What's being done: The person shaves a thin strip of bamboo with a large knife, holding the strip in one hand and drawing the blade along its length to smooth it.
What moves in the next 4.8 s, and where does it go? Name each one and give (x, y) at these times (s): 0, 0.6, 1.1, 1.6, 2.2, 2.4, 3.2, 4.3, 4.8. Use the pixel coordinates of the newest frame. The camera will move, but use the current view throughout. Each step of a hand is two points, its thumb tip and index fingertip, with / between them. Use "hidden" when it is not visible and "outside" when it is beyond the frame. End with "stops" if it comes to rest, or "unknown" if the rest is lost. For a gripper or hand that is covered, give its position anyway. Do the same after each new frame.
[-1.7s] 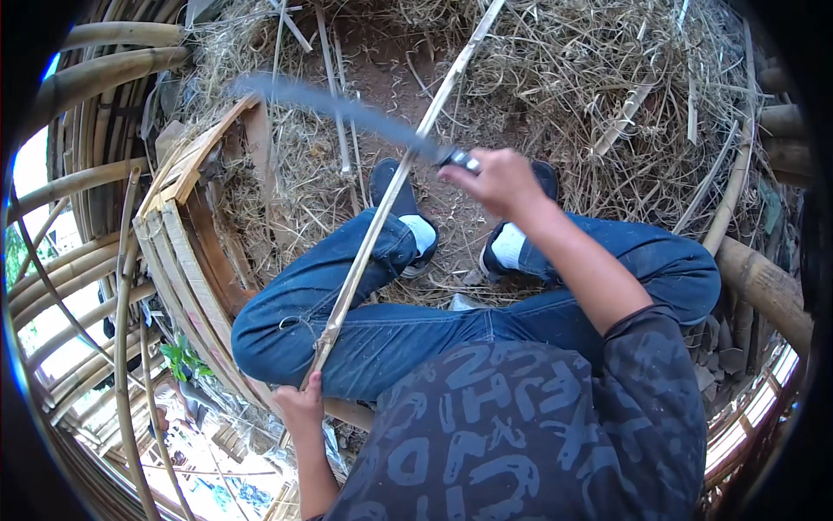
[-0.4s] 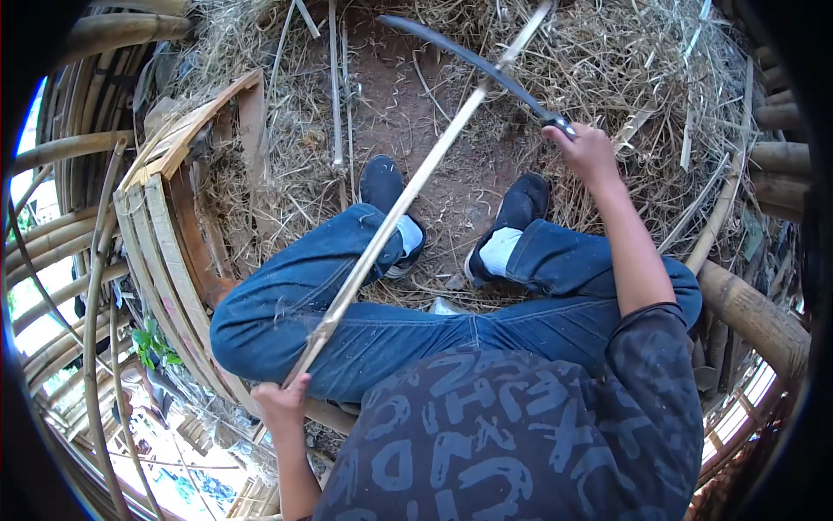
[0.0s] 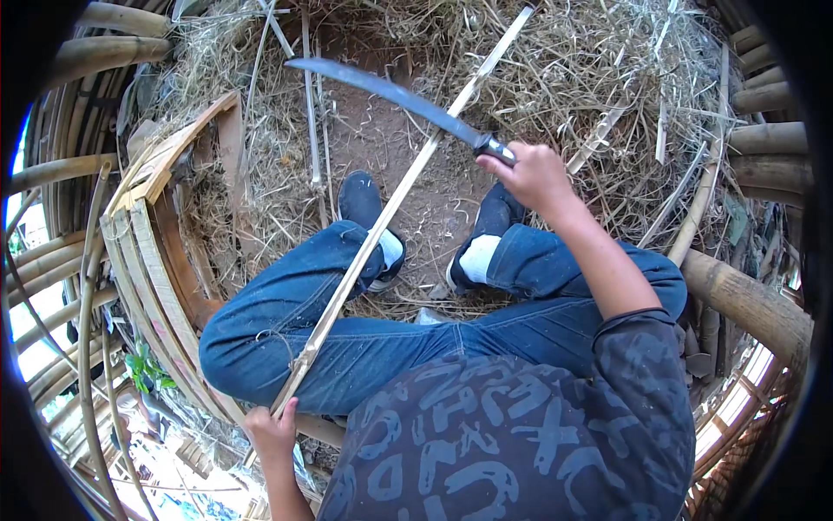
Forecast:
large knife with dark handle: (414, 104) (474, 90) (453, 93) (424, 135) (409, 140) (401, 149) (476, 62) (686, 136) (503, 218)
long thin bamboo strip: (391, 208) (397, 211) (378, 212) (379, 217) (374, 211) (374, 206) (383, 211) (354, 172) (339, 196)
left hand: (295, 399)/(273, 423) (295, 397)/(275, 418) (299, 393)/(278, 412) (301, 395)/(281, 417) (287, 399)/(271, 421) (290, 397)/(271, 419) (289, 392)/(272, 414) (287, 383)/(275, 406) (271, 377)/(265, 390)
right hand: (478, 164)/(510, 166) (521, 159)/(550, 164) (549, 136)/(567, 137) (535, 139)/(562, 138) (489, 178)/(528, 166) (488, 191)/(524, 175) (547, 123)/(570, 127) (670, 171)/(664, 198) (511, 291)/(513, 299)

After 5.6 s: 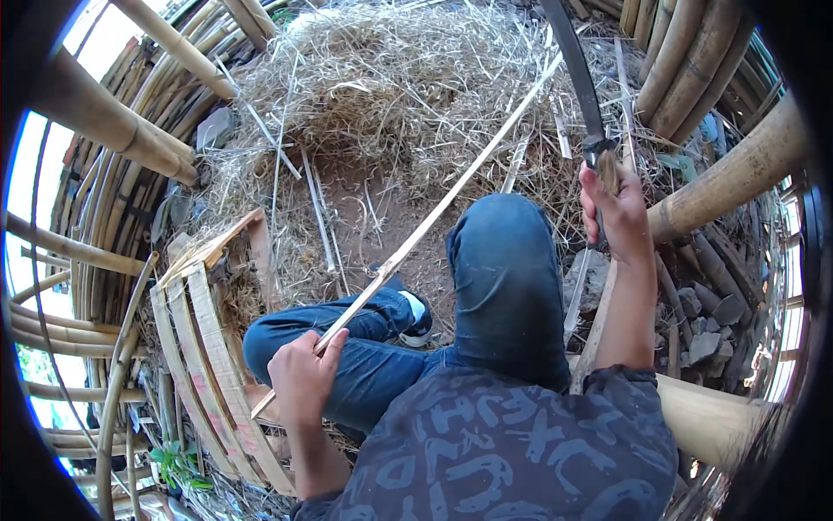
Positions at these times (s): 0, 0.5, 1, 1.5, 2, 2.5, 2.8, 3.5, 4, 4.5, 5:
large knife with dark handle: (588, 104) (487, 171) (455, 146) (482, 81) (453, 105) (363, 246) (356, 246) (322, 277) (309, 300) (303, 295) (362, 247)
long thin bamboo strip: (427, 224) (420, 224) (402, 231) (332, 307) (321, 315) (324, 325) (326, 316) (328, 316) (339, 310) stops
left hand: (341, 331)/(319, 356) (355, 312)/(321, 335) (330, 317)/(305, 342) (269, 476)/(253, 502) (271, 418)/(250, 443) (279, 413)/(256, 438) (272, 407)/(263, 436) (283, 392)/(273, 417) (291, 400)/(276, 425) (295, 402)/(292, 432) (295, 398)/(291, 428)
right hand: (578, 168)/(579, 182) (488, 196)/(501, 204) (493, 208)/(499, 206) (494, 136)/(506, 139) (474, 161)/(489, 171) (396, 314)/(405, 309) (380, 311)/(390, 303) (364, 314)/(384, 323) (365, 327)/(394, 324) (357, 324)/(383, 322) (382, 281)/(410, 289)

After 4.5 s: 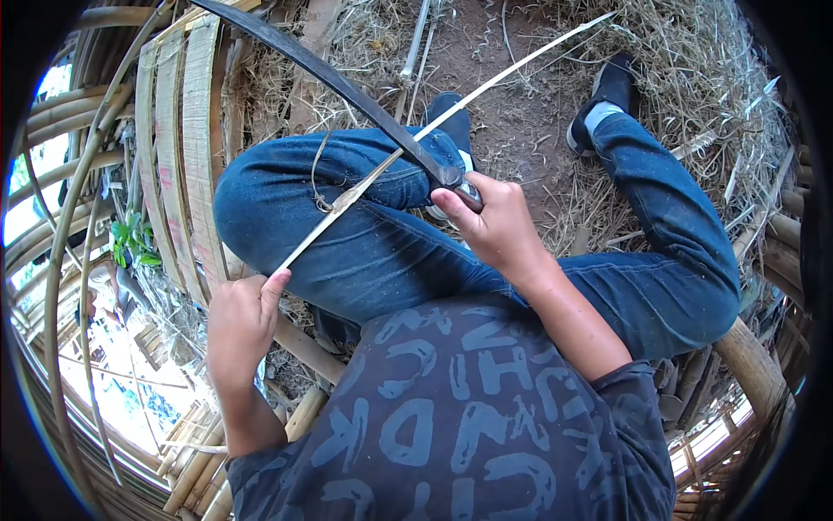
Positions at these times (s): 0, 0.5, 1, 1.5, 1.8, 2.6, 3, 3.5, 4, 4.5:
large knife with dark handle: (364, 107) (489, 85) (512, 85) (488, 84) (379, 91) (531, 57) (550, 48) (562, 43) (608, 35) (424, 78)
long thin bamboo strip: (396, 155) (396, 149) (406, 156) (409, 149) (399, 152) (411, 136) (419, 134) (425, 137) (442, 134) (419, 143)
right hand: (431, 198)/(461, 207) (493, 151)/(511, 177) (518, 133)/(526, 168) (493, 149)/(511, 172) (449, 158)/(478, 180) (542, 113)/(555, 150) (560, 105)/(570, 140) (572, 97)/(581, 134) (619, 99)/(630, 135) (483, 167)/(501, 188)

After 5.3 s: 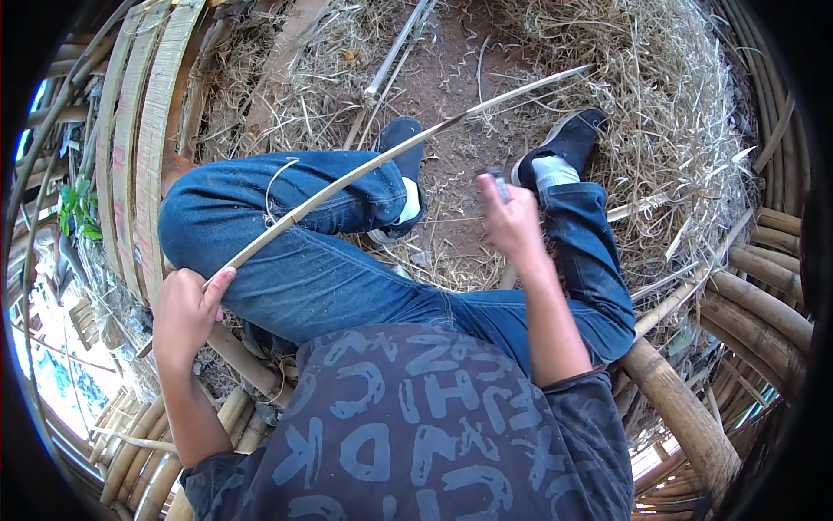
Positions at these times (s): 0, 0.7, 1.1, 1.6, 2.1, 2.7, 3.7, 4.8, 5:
large knife with dark handle: (465, 120) (291, 149) (289, 148) (430, 133) (309, 133) (545, 88) (539, 113) (313, 156) (421, 129)
long thin bamboo strip: (359, 172) (351, 179) (344, 175) (341, 176) (363, 166) (361, 176) (370, 188) (359, 197) (365, 203)
left hand: (232, 265)/(211, 312) (233, 265)/(211, 312) (233, 267)/(215, 311) (233, 265)/(212, 309) (232, 273)/(207, 310) (232, 269)/(207, 307) (244, 285)/(208, 311) (251, 284)/(211, 312) (252, 284)/(212, 310)
right hand: (478, 179)/(487, 215) (353, 230)/(391, 244) (357, 225)/(399, 230) (463, 197)/(477, 220) (384, 209)/(418, 224) (549, 168)/(547, 205) (532, 174)/(539, 173) (373, 249)/(406, 253) (431, 214)/(451, 229)

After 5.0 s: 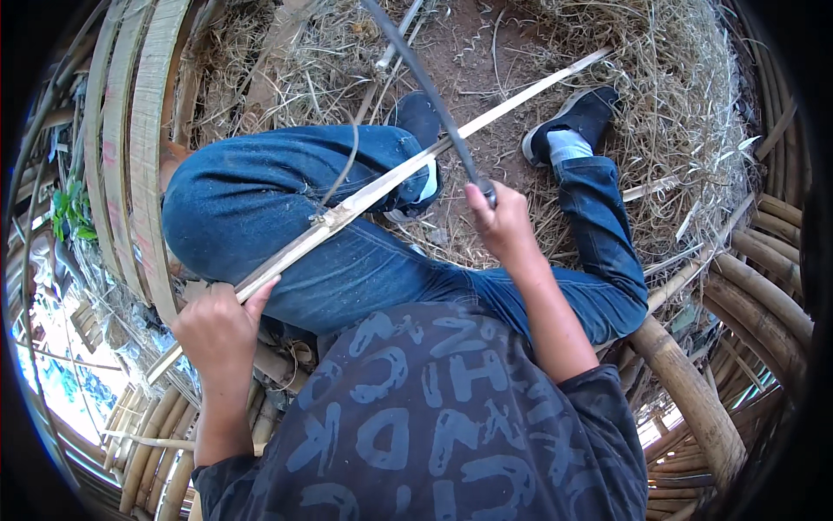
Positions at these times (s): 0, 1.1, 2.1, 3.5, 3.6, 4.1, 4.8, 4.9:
large knife with dark handle: (440, 104) (468, 97) (335, 109) (485, 83) (418, 77) (420, 69) (531, 59) (525, 54)
long thin bamboo strip: (385, 184) (376, 175) (362, 151) (381, 164) (384, 160) (391, 153) (403, 151) (395, 147)
left hand: (267, 280)/(225, 313) (257, 276)/(217, 308) (239, 275)/(210, 315) (250, 280)/(214, 310) (251, 280)/(213, 312) (251, 275)/(212, 309) (256, 267)/(210, 299) (254, 267)/(210, 301)
right hand: (454, 193)/(472, 208) (481, 150)/(490, 176) (410, 170)/(438, 190) (495, 135)/(503, 174) (478, 143)/(496, 175) (486, 142)/(500, 168) (538, 128)/(536, 156) (534, 122)/(532, 154)

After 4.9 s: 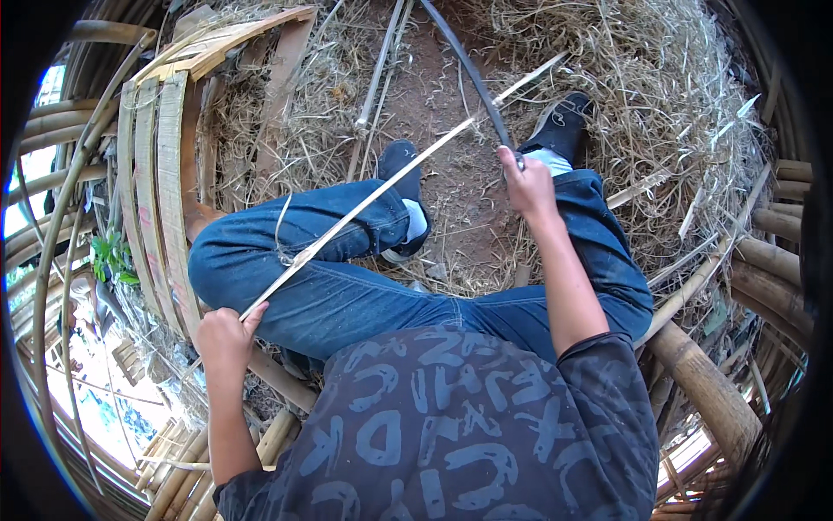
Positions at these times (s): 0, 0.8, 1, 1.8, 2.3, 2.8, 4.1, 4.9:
large knife with dark handle: (479, 85) (434, 100) (534, 76) (505, 68) (552, 74) (321, 157) (386, 158) (412, 116)
long thin bamboo strip: (372, 198) (377, 185) (376, 187) (374, 181) (383, 185) (361, 204) (347, 231) (357, 221)
left hand: (263, 305)/(231, 332) (261, 303)/(230, 328) (263, 301)/(230, 325) (259, 299)/(232, 328) (257, 303)/(230, 331) (264, 303)/(233, 332) (282, 304)/(243, 332) (278, 304)/(239, 331)
right hand: (497, 150)/(509, 180) (486, 158)/(505, 184) (535, 132)/(536, 170) (515, 131)/(517, 162) (536, 116)/(528, 155) (387, 229)/(418, 241) (448, 211)/(476, 218) (436, 183)/(462, 204)

